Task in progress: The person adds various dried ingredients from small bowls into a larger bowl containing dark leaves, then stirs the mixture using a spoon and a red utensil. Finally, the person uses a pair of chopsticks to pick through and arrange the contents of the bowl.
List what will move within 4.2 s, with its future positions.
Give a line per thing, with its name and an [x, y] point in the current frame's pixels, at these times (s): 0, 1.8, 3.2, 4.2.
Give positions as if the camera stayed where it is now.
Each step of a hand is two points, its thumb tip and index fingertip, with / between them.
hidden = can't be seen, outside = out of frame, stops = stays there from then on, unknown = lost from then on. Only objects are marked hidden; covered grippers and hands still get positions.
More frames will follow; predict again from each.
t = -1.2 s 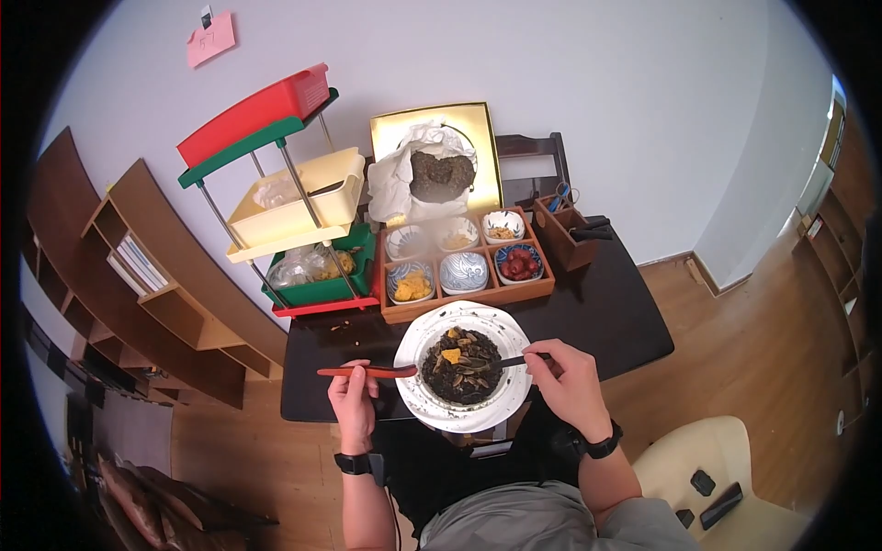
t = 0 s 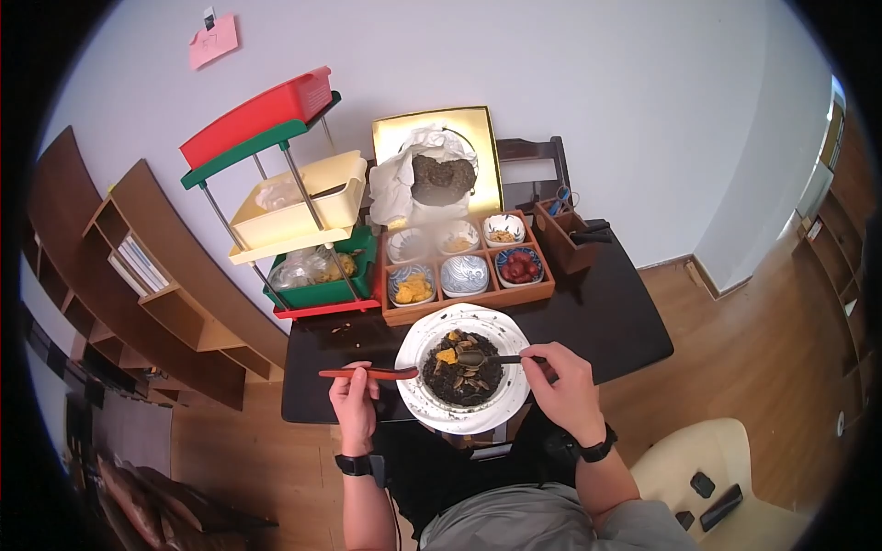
black-handled metal tea scoop: [502, 360] [484, 355] [477, 346] [482, 306]
yellow dried fruit piece: [446, 355] [434, 356] [423, 355] hidden
right hand: [529, 362]/[528, 353] [510, 358]/[506, 352] [513, 339]/[506, 336] [512, 312]/[509, 301]

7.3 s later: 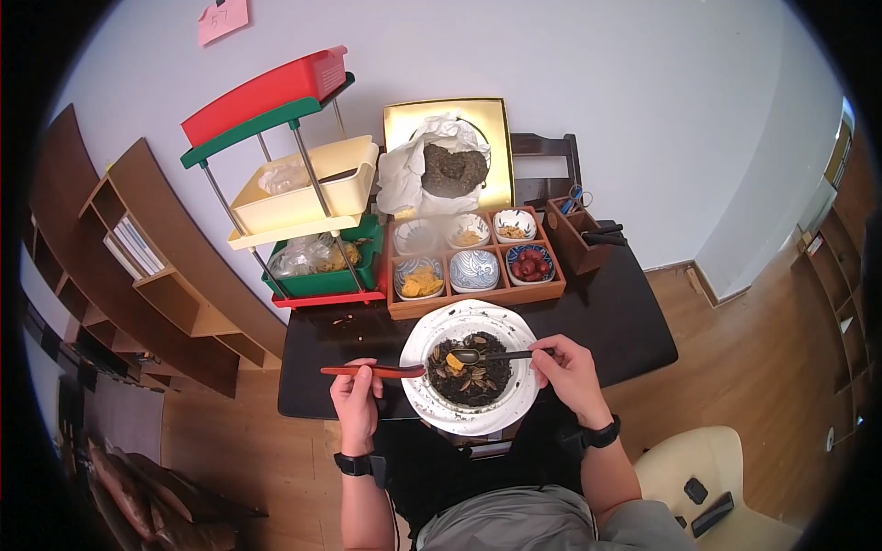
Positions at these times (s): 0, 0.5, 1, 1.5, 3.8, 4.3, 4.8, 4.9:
black-handled metal tea scoop: [504, 355] [503, 362] [508, 362] [506, 366] [504, 363] [496, 369] [488, 367] [487, 367]
yellow dried fruit piece: [455, 362] [453, 366] [457, 369] [455, 370] [443, 368] [439, 371] stops
right hand: [537, 355]/[531, 349] [532, 367]/[530, 357] [538, 363]/[536, 355] [536, 369]/[535, 359] [532, 369]/[531, 360] [526, 373]/[524, 363] [524, 366]/[519, 361] [525, 365]/[520, 360]

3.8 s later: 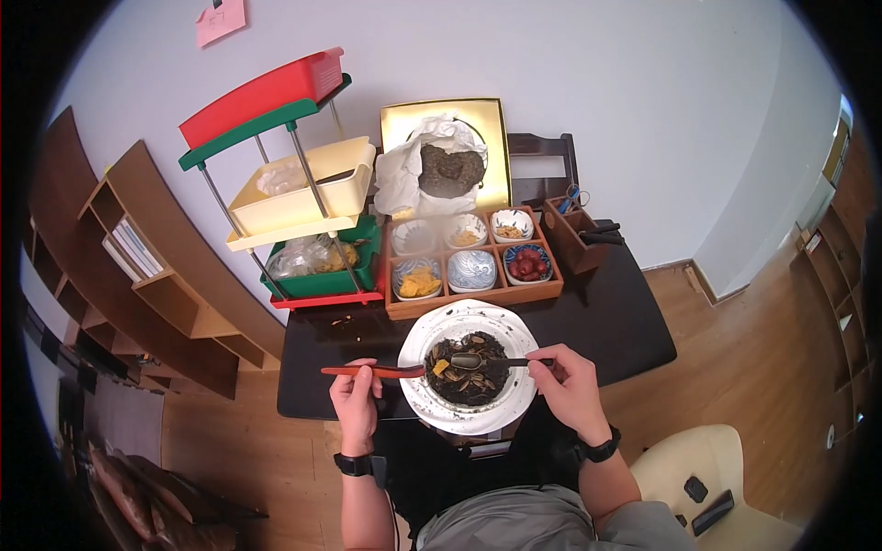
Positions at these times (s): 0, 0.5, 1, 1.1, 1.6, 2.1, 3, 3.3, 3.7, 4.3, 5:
black-handled metal tea scoop: [502, 362] [493, 368] [486, 367] [484, 366] [484, 367] [484, 368] [483, 370] stops
yellow dried fruit piece: [441, 368] [437, 371] [434, 371] [432, 369] [432, 367] [431, 369] [429, 381] [431, 382] [434, 382] [436, 383] [429, 387]

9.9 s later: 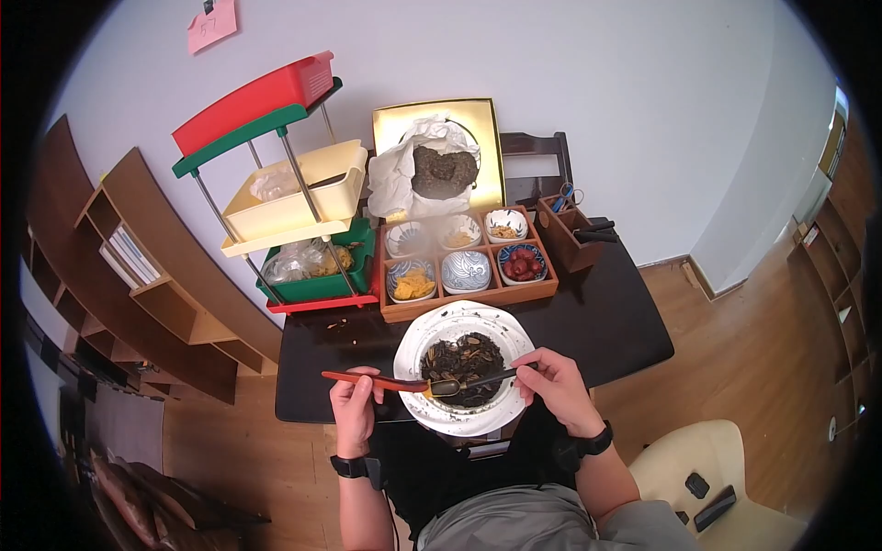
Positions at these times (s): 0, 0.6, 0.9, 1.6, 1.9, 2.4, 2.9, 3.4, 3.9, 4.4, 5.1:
black-handled metal tea scoop: [484, 380] [485, 379] [487, 375] [484, 374] [485, 374] [493, 371] [486, 301] [477, 284] [512, 355] [516, 354] [513, 362]
yellow dried fruit piece: [429, 393] [427, 391] [430, 383] [433, 382] [436, 388] [451, 378] [447, 303] hidden hidden hidden hidden
right hand: [520, 370]/[514, 367] [522, 369]/[516, 366] [527, 367]/[520, 361] [519, 373]/[514, 366] [517, 376]/[512, 369] [526, 367]/[519, 362] [525, 296]/[518, 293] [499, 293]/[498, 281] [536, 346]/[537, 340] [542, 340]/[541, 341] [542, 339]/[539, 341]

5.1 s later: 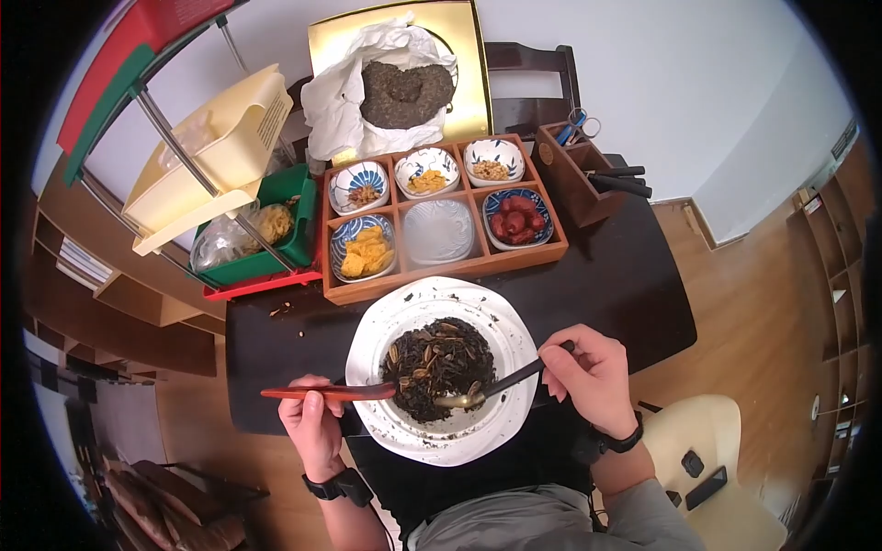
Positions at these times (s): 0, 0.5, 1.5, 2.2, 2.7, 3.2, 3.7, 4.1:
red wooden tongs: [328, 393] [327, 391] [325, 395] [327, 392] [328, 390] [323, 395] [361, 427] [372, 429]
black-handled metal tea scoop: [506, 380] [523, 358] [548, 250] [569, 209] [563, 231] [562, 250] [571, 242] [562, 226]
left hand: [312, 392]/[319, 381] [312, 389]/[322, 378] [312, 392]/[321, 382] [311, 387]/[321, 380] [310, 386]/[321, 377] [309, 393]/[316, 382] [385, 420]/[380, 405] [385, 430]/[376, 413]
right hand: [550, 350]/[545, 349] [584, 327]/[573, 333] [609, 287]/[596, 269] [606, 255]/[603, 235] [579, 274]/[586, 248] [557, 293]/[567, 252] [575, 281]/[582, 250] [590, 272]/[584, 245]

